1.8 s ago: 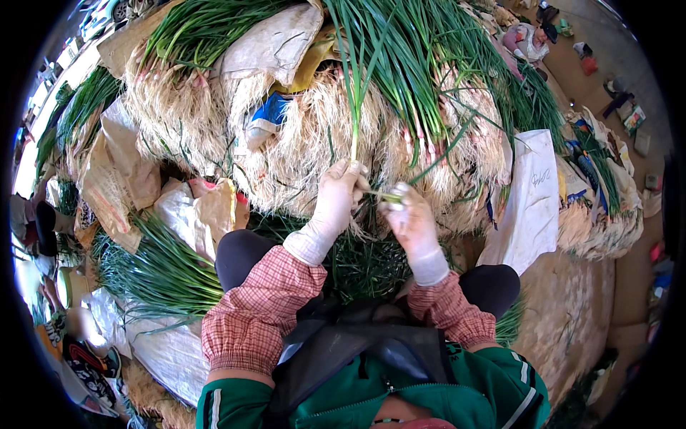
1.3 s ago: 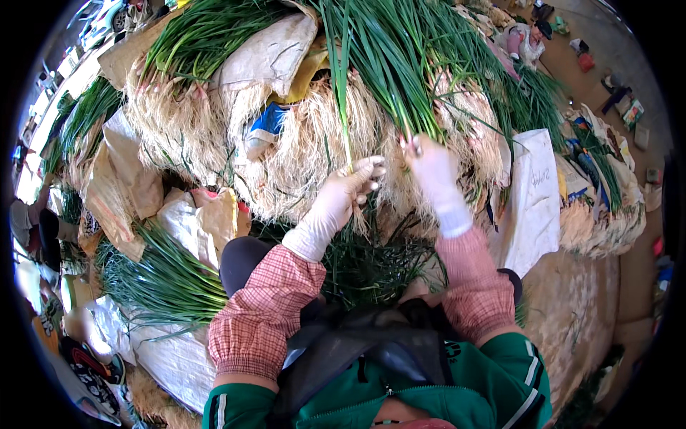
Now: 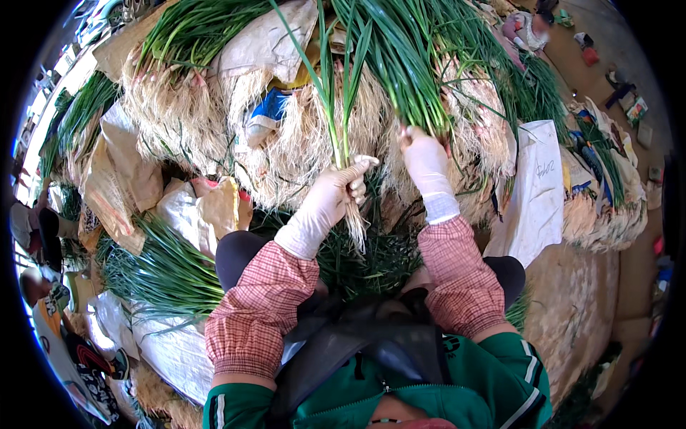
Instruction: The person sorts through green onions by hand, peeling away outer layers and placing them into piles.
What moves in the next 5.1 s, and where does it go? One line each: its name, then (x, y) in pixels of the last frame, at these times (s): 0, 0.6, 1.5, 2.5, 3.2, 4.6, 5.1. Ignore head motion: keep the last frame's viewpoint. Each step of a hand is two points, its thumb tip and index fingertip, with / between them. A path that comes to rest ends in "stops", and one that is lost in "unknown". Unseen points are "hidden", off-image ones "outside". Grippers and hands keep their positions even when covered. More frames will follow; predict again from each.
bunch of green onions: (339, 123) (341, 122) (340, 123) (359, 125) (341, 109) (333, 117) (354, 127)
left hand: (359, 162)/(370, 165) (360, 163)/(368, 167) (356, 174)/(356, 174) (387, 168)/(386, 167) (360, 157)/(356, 159) (351, 168)/(359, 136) (381, 163)/(388, 155)
right hand: (398, 137)/(401, 138) (364, 138)/(359, 132) (368, 132)/(369, 130) (388, 172)/(385, 174) (381, 198)/(378, 204) (428, 155)/(438, 138) (425, 170)/(430, 168)

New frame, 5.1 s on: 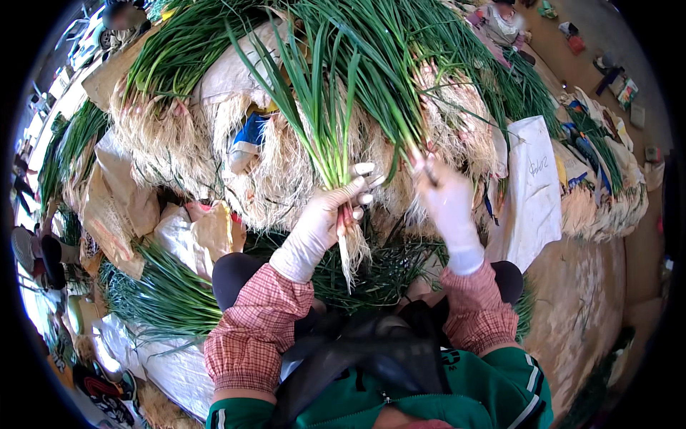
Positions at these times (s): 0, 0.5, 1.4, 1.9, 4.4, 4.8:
bunch of green onions: (330, 145) (335, 154) (325, 149) (320, 152) (319, 151) (312, 149)
left hand: (359, 179)/(368, 169) (365, 200)/(365, 202) (362, 188)/(358, 187) (350, 197)/(348, 196) (355, 187)/(356, 184) (347, 196)/(344, 201)
right hand: (407, 181)/(413, 178) (383, 165)/(378, 168) (378, 196)/(385, 196) (368, 165)/(358, 169) (382, 202)/(382, 206) (348, 164)/(346, 164)

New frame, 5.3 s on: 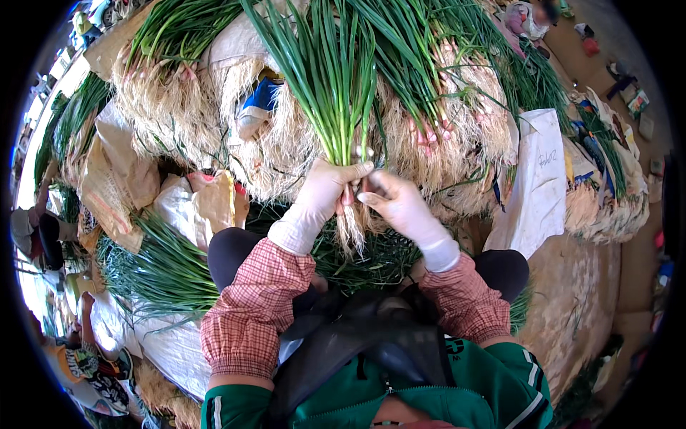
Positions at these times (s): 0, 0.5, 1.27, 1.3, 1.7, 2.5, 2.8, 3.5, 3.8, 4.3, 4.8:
bunch of green onions: (338, 118) (326, 110) (333, 118) (336, 121) (345, 117) (328, 116) (349, 122) (343, 122) (331, 111) (321, 113) (342, 121)
left hand: (366, 165)/(363, 165) (365, 152)/(360, 149) (369, 162)/(366, 162) (370, 162)/(367, 162) (379, 162)/(381, 152) (361, 160)/(355, 165) (376, 173)/(371, 170) (374, 163)/(368, 173) (361, 152)/(360, 161) (355, 143)/(359, 123) (384, 168)/(378, 169)
right hand: (361, 196)/(360, 183) (431, 132)/(429, 130) (378, 180)/(372, 177) (379, 187)/(375, 183) (422, 157)/(428, 149) (434, 149)/(425, 146) (392, 141)/(384, 138) (377, 197)/(379, 186) (419, 204)/(409, 193) (420, 107)/(431, 111) (381, 145)/(378, 151)

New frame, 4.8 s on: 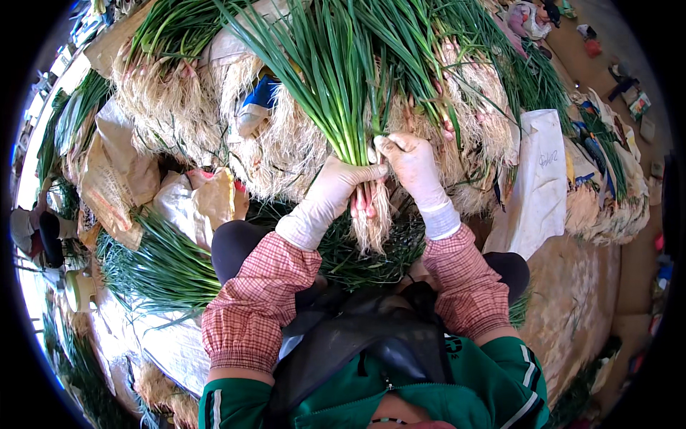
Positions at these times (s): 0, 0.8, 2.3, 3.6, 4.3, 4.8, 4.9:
left hand: (385, 166)/(379, 167) (366, 180)/(362, 177) (371, 156)/(376, 141) (383, 182)/(377, 177) (367, 152)/(370, 141) (370, 160)/(367, 165) (374, 166)/(370, 171)
right hand: (382, 142)/(378, 149) (364, 132)/(362, 134) (444, 139)/(442, 136) (437, 154)/(426, 145) (432, 141)/(432, 128) (390, 155)/(380, 159) (365, 139)/(367, 139)

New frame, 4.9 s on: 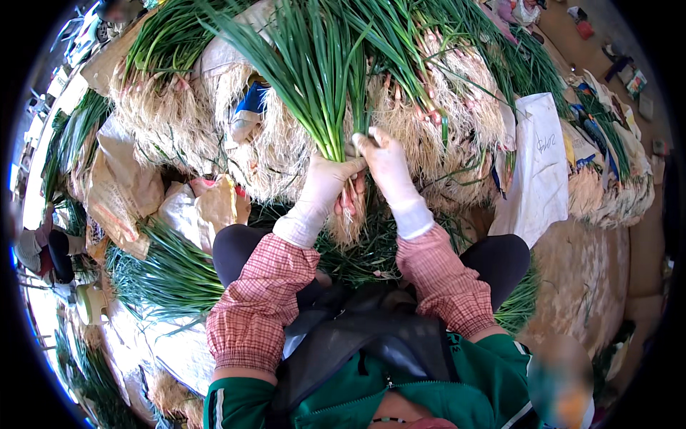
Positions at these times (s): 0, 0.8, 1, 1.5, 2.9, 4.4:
bunch of green onions: (324, 116) (313, 120) (326, 118) (333, 119) (331, 112) (309, 109)
left hand: (364, 161)/(361, 166) (361, 158)/(362, 162) (361, 156)/(367, 143) (371, 159)/(375, 158) (368, 159)/(361, 165) (341, 137)/(347, 143)
right hand: (355, 136)/(357, 136) (375, 170)/(375, 166) (422, 128)/(423, 119) (413, 150)/(406, 153) (374, 165)/(373, 162) (453, 101)/(450, 99)

